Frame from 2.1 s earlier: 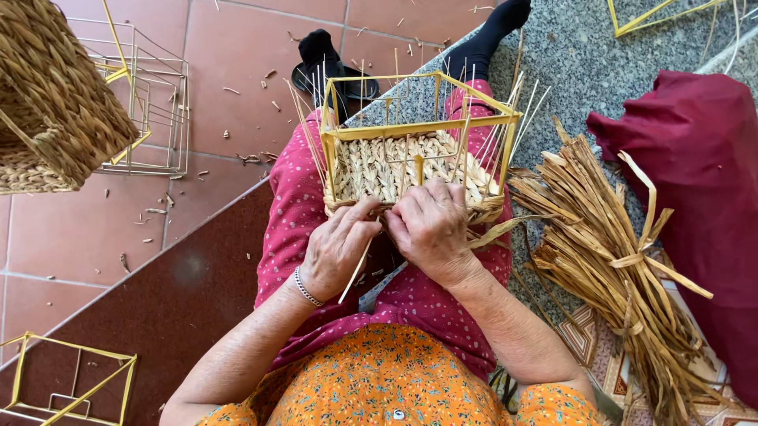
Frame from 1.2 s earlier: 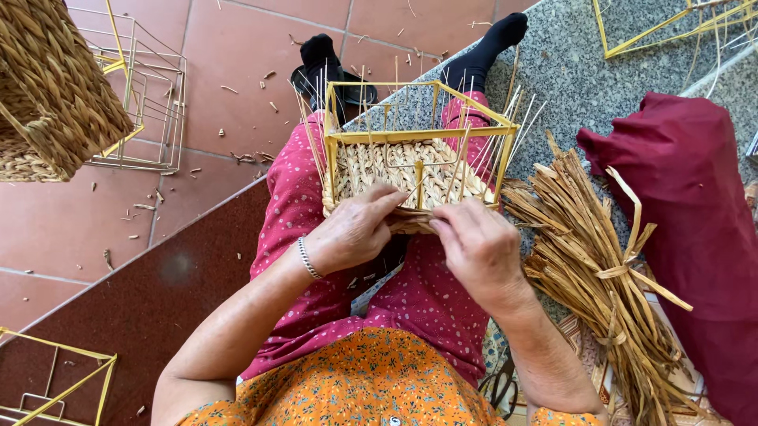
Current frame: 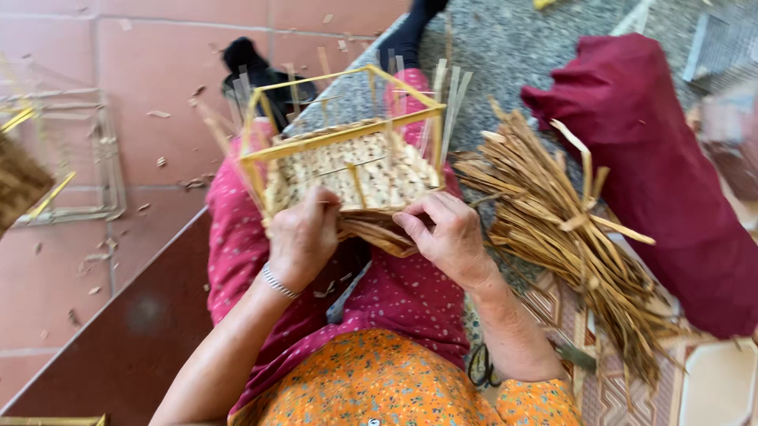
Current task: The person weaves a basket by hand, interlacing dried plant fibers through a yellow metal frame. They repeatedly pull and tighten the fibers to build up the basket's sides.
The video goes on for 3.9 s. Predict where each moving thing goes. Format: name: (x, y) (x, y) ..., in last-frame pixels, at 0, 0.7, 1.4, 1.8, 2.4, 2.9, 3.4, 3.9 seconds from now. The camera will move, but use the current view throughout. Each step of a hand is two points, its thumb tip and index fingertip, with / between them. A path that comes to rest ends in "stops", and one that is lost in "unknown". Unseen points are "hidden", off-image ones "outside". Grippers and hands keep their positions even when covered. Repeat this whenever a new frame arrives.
dried plant fiber strand: hidden (538, 152) (519, 182) (466, 239) (458, 229) (458, 210) (403, 128) hidden
left hand: (336, 203)/(333, 201) (342, 216)/(338, 204) (338, 224)/(335, 213) (330, 252)/(332, 239) (338, 219)/(334, 213) (339, 229)/(350, 202) (334, 212)/(320, 194) (347, 223)/(345, 218)
right hand: (402, 220)/(414, 217) (530, 141)/(527, 150) (491, 152)/(490, 150) (348, 235)/(359, 229) (352, 216)/(359, 207) (382, 254)/(381, 232) (358, 204)/(355, 196) (361, 204)/(349, 197)

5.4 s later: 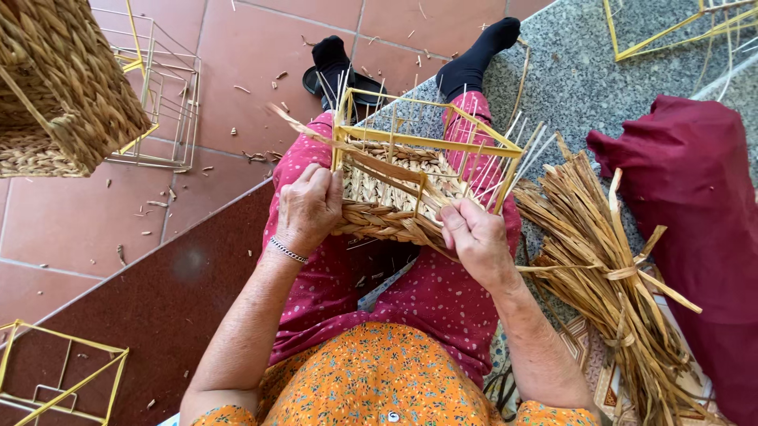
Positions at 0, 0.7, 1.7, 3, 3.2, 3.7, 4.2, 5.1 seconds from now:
left hand: (341, 173)/(328, 189) (343, 174)/(329, 186) (437, 206)/(434, 206) (446, 260)/(439, 233) (447, 246)/(446, 224) (432, 241)/(440, 228) (441, 212)/(441, 206) (453, 253)/(469, 220)
right hand: (444, 209)/(438, 216) (478, 252)/(468, 242) (621, 244)/(598, 235) (475, 235)/(476, 224) (484, 239)/(481, 231) (464, 249)/(488, 232) (469, 240)/(484, 244) (488, 245)/(491, 233)

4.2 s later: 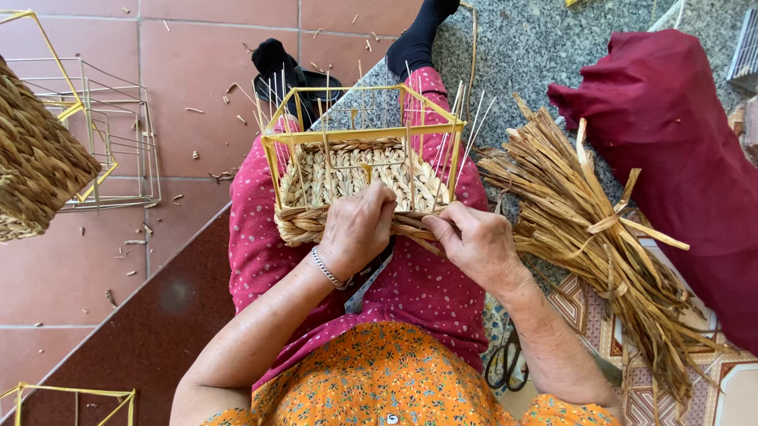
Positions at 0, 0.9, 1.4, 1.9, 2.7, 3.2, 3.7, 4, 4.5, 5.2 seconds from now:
left hand: (392, 201)/(389, 196) (408, 240)/(417, 204) (412, 227)/(413, 218) (413, 202)/(407, 165) (437, 237)/(441, 212) (430, 223)/(433, 212) (429, 201)/(425, 175) (428, 208)/(450, 189) (445, 221)/(451, 204) (436, 217)/(431, 205)
right hand: (425, 223)/(441, 224) (436, 226)/(436, 213) (431, 218)/(446, 202) (450, 222)/(467, 211) (462, 223)/(457, 205) (452, 209)/(465, 201) (475, 219)/(490, 203) (461, 239)/(466, 217) (503, 207)/(506, 202) (460, 184)/(442, 167)

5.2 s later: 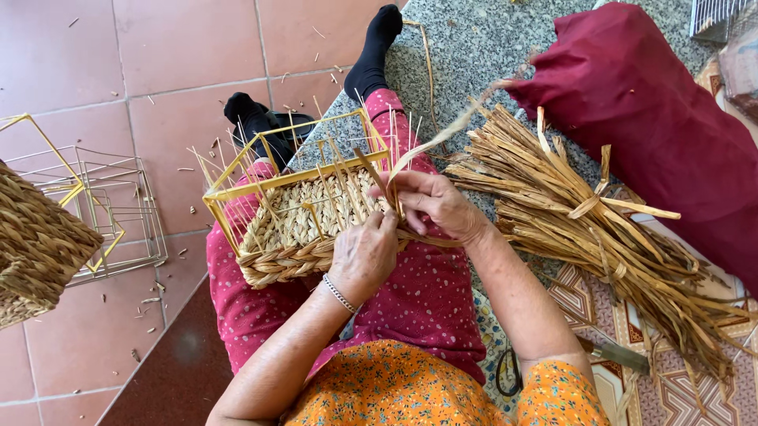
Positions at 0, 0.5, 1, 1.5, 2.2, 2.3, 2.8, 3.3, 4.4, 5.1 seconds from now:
partly woven basket with yellow metal frame: (303, 204) (303, 202) (302, 201) (304, 203) (295, 212) (295, 211) (299, 208) (302, 202) (258, 171) (279, 194)
dried plant fiber strand: hidden hidden (557, 156) (546, 126) (430, 177) (424, 178) (415, 182) (426, 192) hidden hidden
left hand: (392, 232)/(386, 221) (393, 220)/(395, 208) (382, 220)/(385, 215) (383, 219)/(383, 199) (375, 220)/(377, 200) (373, 220)/(376, 204) (377, 221)/(385, 220) (387, 221)/(386, 223) (233, 187)/(242, 193) (224, 263)/(199, 245)
right hand: (401, 197)/(382, 184) (406, 194)/(398, 201) (545, 156)/(543, 158) (531, 129)/(536, 130) (419, 206)/(422, 200) (418, 205)/(421, 197) (410, 213)/(406, 211) (417, 248)/(417, 216) (419, 153)/(416, 147) (339, 167)/(341, 137)

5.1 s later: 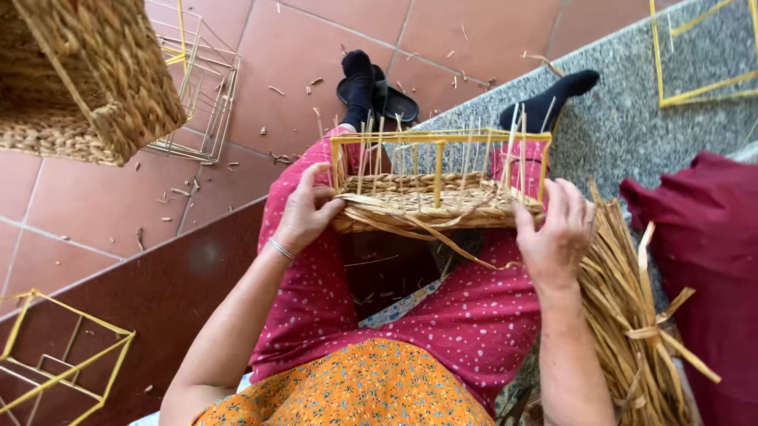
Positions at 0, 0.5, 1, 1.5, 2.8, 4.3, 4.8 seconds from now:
left hand: (338, 203)/(327, 171) (355, 200)/(363, 185) (385, 216)/(383, 193) (372, 203)/(368, 196) (378, 217)/(394, 190) (386, 196)/(394, 180) (386, 206)/(406, 192)
right hand: (510, 205)/(536, 186) (380, 210)/(384, 197) (375, 205)/(382, 188) (394, 205)/(408, 203) (404, 211)/(402, 203) (405, 227)/(417, 213) (406, 241)/(413, 219)

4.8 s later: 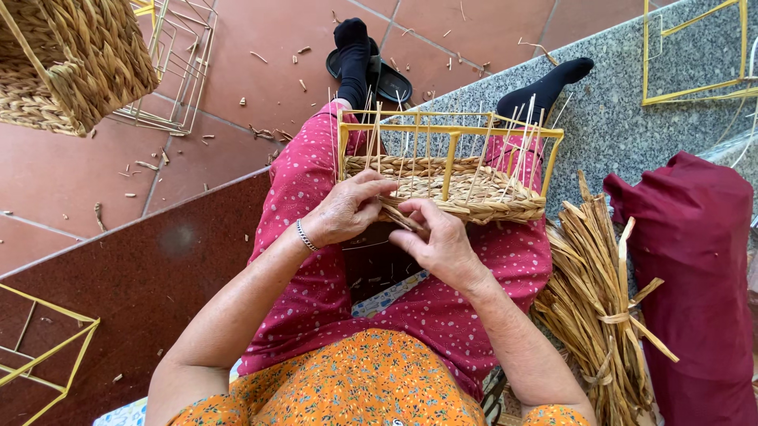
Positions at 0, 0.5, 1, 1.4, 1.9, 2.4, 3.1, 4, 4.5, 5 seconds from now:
dried plant fiber strand: hidden hidden hidden hidden hidden (611, 259) (516, 253) (515, 229) (525, 231) (539, 238)
left hand: (376, 200)/(395, 185) (399, 218)/(395, 201) (388, 218)/(396, 207) (387, 206)/(380, 203) (390, 194)/(387, 178) (390, 205)/(385, 188) (385, 222)/(387, 218) (391, 193)/(398, 171) (407, 219)/(416, 201) (406, 213)/(409, 202)
right hand: (398, 236)/(405, 213) (405, 196)/(402, 195) (414, 199)/(412, 196) (402, 199)/(413, 200) (533, 267)/(538, 274) (589, 246)/(588, 248) (419, 214)/(433, 213) (417, 237)/(428, 220) (419, 212)/(421, 203) (425, 206)/(437, 202)

